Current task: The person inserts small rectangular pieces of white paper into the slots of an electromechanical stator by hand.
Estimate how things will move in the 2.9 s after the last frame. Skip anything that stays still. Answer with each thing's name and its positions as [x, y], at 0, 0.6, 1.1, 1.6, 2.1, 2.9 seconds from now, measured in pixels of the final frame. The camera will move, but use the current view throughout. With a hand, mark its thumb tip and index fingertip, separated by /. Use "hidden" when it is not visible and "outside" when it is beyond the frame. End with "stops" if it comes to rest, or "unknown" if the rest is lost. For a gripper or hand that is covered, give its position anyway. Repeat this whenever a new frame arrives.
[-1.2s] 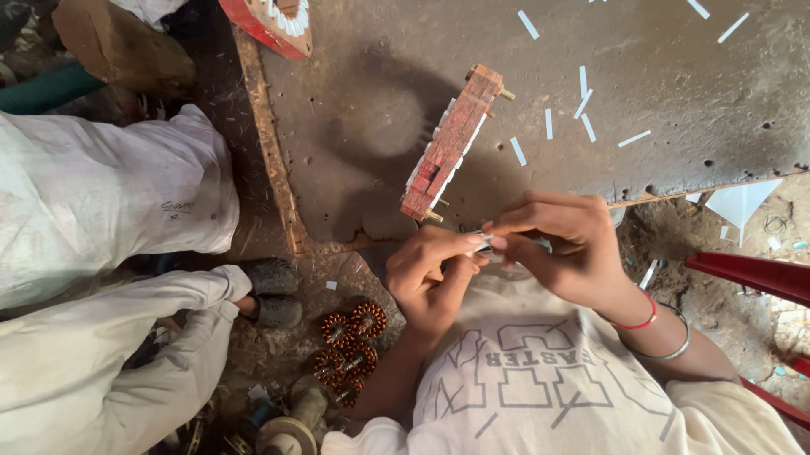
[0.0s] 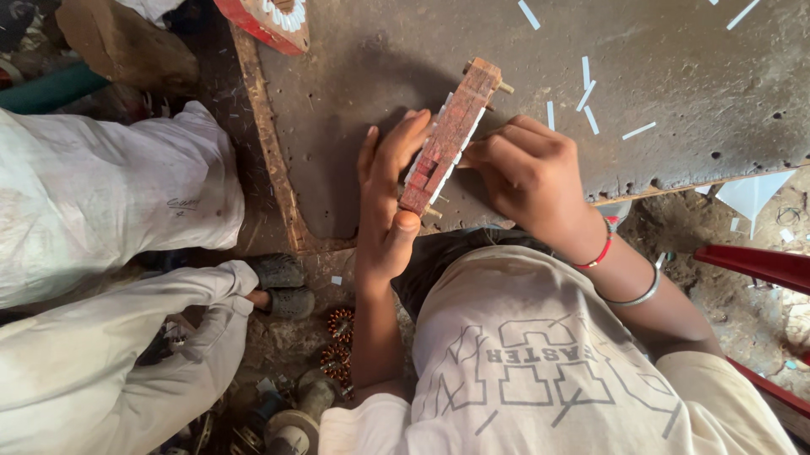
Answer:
small folded white paper piece: hidden hidden hidden [560, 72] [487, 229] [477, 151]
stack of white paper rectangles: hidden hidden outside [538, 44] stops
left hand: [404, 217]/[413, 118] [400, 215]/[414, 118] [394, 219]/[394, 134] [365, 227]/[370, 191] [474, 235]/[468, 218] [367, 211]/[367, 196]
right hand: [479, 167]/[471, 156] [507, 130]/[511, 124] [548, 62]/[543, 50] [560, 86]/[579, 78] [506, 230]/[505, 217] [496, 161]/[497, 153]

